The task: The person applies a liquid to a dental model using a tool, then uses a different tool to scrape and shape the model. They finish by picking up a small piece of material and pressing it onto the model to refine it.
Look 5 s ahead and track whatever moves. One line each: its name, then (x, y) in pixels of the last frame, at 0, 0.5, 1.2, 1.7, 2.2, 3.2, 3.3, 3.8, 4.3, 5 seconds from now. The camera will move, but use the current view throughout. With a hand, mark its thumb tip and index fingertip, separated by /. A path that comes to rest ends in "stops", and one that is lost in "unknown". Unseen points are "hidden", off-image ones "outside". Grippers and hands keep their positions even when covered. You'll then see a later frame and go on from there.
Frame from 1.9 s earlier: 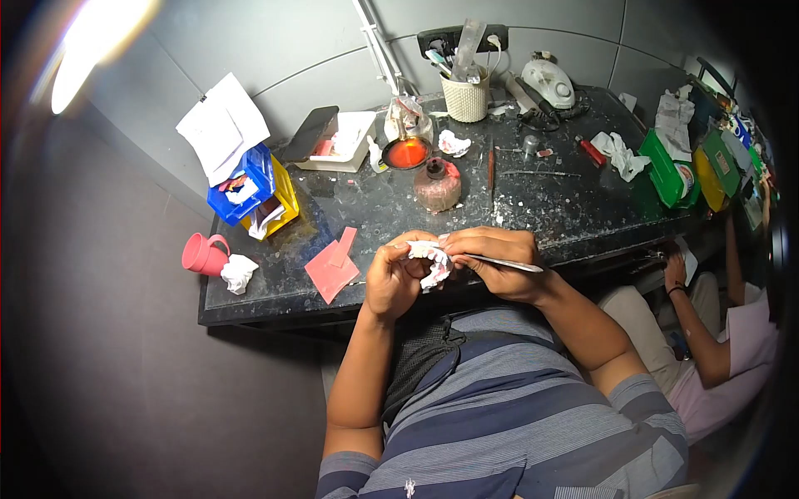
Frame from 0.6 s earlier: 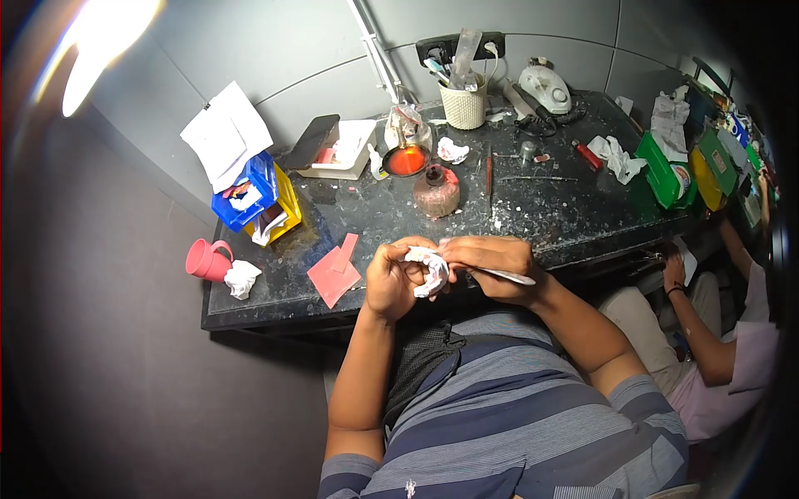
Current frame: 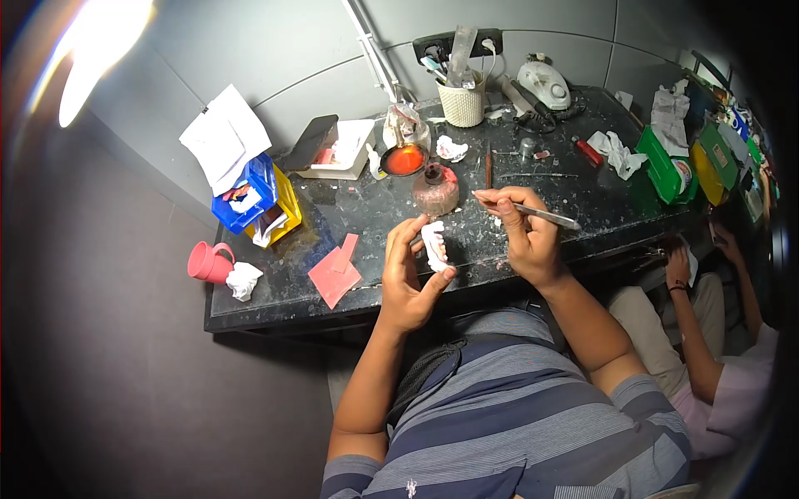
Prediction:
white dental model with pink wax: (436, 247) (434, 246) (427, 262) (428, 266) (428, 265) (434, 273) (434, 275) (432, 274) (433, 274) (413, 274)
metal wax carving tool: (531, 212) (517, 248) (501, 282) (492, 302) (479, 311) (500, 268) (501, 266) (497, 273) (495, 266) (527, 237)
left hand: (454, 270)/(424, 216) (460, 270)/(420, 225) (453, 265)/(415, 249) (448, 270)/(418, 255) (453, 269)/(417, 257) (461, 272)/(426, 260) (462, 273)/(428, 261) (457, 271)/(427, 261) (454, 274)/(428, 260) (411, 297)/(418, 248)
right hand: (501, 200)/(490, 196) (480, 241)/(474, 230) (465, 273)/(462, 258) (459, 286)/(455, 268) (452, 291)/(449, 272) (465, 262)/(463, 250) (463, 265)/(459, 257) (461, 275)/(453, 269) (461, 273)/(455, 269) (485, 260)/(481, 260)

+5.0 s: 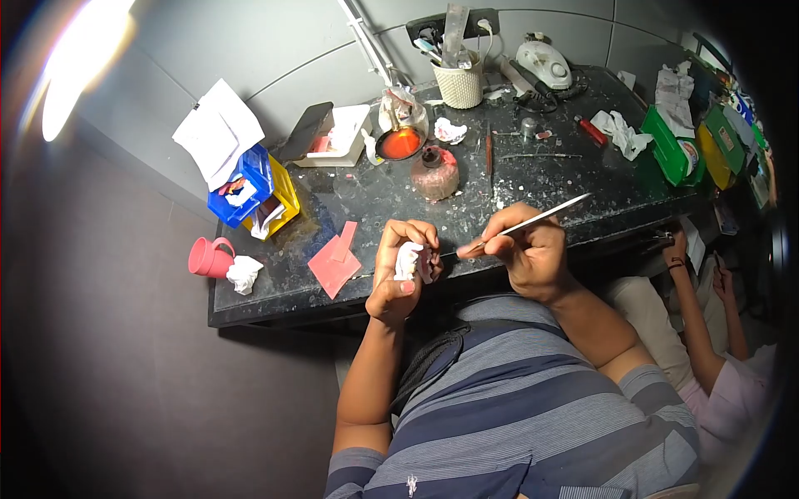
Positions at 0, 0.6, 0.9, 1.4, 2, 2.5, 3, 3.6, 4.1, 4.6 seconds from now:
metal wax carving tool: (529, 221) (480, 282) (478, 284) (477, 283) (481, 284) (480, 291) (477, 294) (485, 275) stops
right hand: (485, 245)/(481, 246) (437, 283)/(432, 270) (435, 285)/(433, 272) (437, 285)/(433, 273) (438, 278)/(435, 266) (438, 281)/(432, 267) (438, 283)/(431, 268) (442, 281)/(438, 268) (439, 287)/(434, 273) (440, 286)/(433, 274)

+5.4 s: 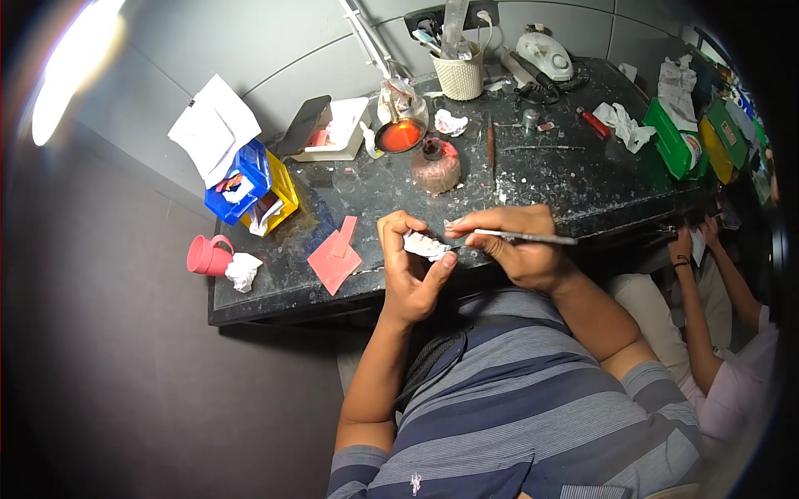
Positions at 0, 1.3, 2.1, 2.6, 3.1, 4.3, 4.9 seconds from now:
white dental model with pink wax: (427, 246) hidden (426, 254) (428, 253) (436, 263) stops
metal wax carving tool: (517, 236) (489, 287) (495, 284) (492, 285) (507, 243) (504, 239) (499, 230)
right hand: (469, 242)/(460, 229) (454, 270)/(451, 253) (460, 265)/(457, 252) (468, 263)/(457, 250) (470, 253)/(463, 246) (467, 259)/(459, 259) (468, 253)/(460, 257)

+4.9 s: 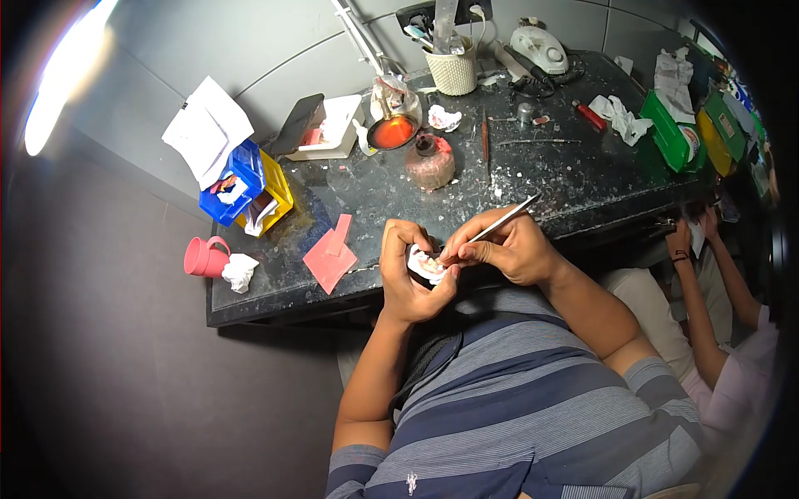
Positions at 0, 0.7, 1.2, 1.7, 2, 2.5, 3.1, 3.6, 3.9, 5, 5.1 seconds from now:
white dental model with pink wax: (427, 264) (433, 248) (429, 248) (427, 249) (427, 249) (426, 248) (427, 247) (432, 257) (431, 262) (406, 271) (406, 271)
metal wax carving tool: (494, 226) (504, 260) (498, 268) (497, 280) (494, 282) (491, 283) (490, 283) (511, 260) (500, 263) (482, 282) (482, 283)
left hand: (453, 265)/(426, 247) (459, 252)/(423, 237) (457, 247)/(421, 238) (452, 247)/(416, 239) (452, 247)/(416, 240) (450, 246)/(416, 240) (450, 246)/(417, 239) (461, 256)/(421, 245) (463, 266)/(423, 246) (410, 303)/(409, 238) (411, 304)/(409, 239)
right hand: (463, 250)/(455, 253) (463, 251)/(449, 235) (462, 260)/(458, 241) (459, 268)/(455, 251) (457, 267)/(452, 249) (458, 266)/(453, 248) (467, 260)/(455, 247) (469, 250)/(465, 235) (458, 261)/(449, 239) (435, 293)/(430, 281) (435, 293)/(429, 281)

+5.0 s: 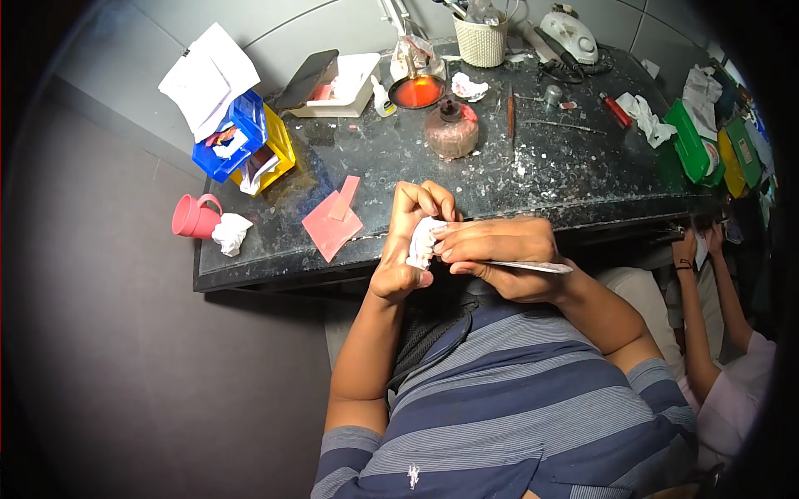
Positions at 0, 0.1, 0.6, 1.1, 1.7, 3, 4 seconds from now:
white dental model with pink wax: (424, 243) (425, 244) (427, 243) (429, 242) (454, 222) stops
metal wax carving tool: (509, 264) (509, 265) (514, 253) (512, 249) (580, 151) (525, 263) (531, 253)
left hand: (427, 280)/(430, 207) (428, 281)/(430, 208) (431, 280)/(431, 207) (435, 277)/(432, 207) (479, 230)/(452, 204) (468, 221)/(448, 216) (469, 221)/(448, 219)
right hand: (457, 272)/(452, 258) (456, 271)/(452, 258) (461, 272)/(454, 257) (462, 269)/(455, 255) (547, 146)/(541, 138) (488, 243)/(485, 228) (491, 239)/(487, 225)

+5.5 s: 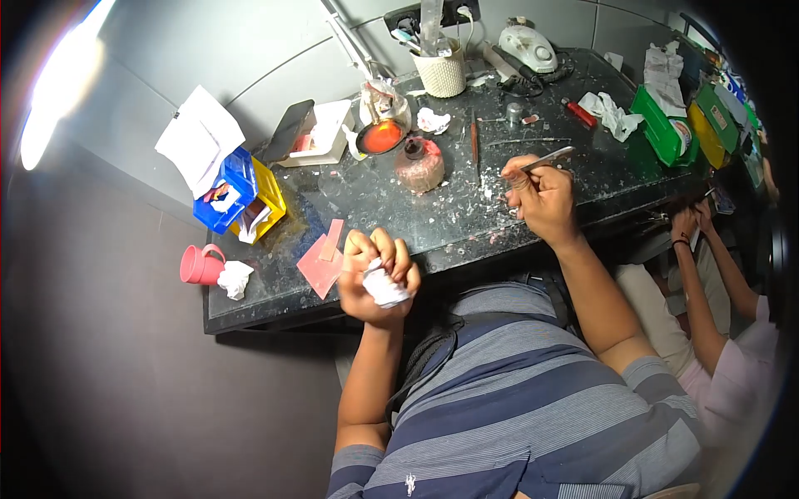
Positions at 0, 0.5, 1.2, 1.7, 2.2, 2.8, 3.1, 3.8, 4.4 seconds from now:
white dental model with pink wax: (383, 284) (361, 272) (426, 301) (415, 308) (417, 309) (420, 310) (421, 308) (427, 303) (429, 304)
metal wax carving tool: (538, 163) (548, 155) (526, 291) (499, 320) (499, 319) (502, 325) (504, 326) (505, 314) (503, 313)
left hand: (346, 260)/(373, 255) (294, 265)/(359, 232) (355, 285)/(450, 288) (330, 311)/(437, 294) (343, 309)/(441, 296) (342, 300)/(437, 299) (344, 297)/(439, 297) (358, 287)/(442, 297) (359, 282)/(439, 296)
right hand: (506, 171)/(503, 173) (513, 161)/(510, 165) (480, 297)/(473, 277) (456, 325)/(443, 313) (454, 326)/(444, 314) (457, 324)/(446, 315) (458, 321)/(450, 312) (459, 316)/(452, 303) (460, 314)/(454, 304)

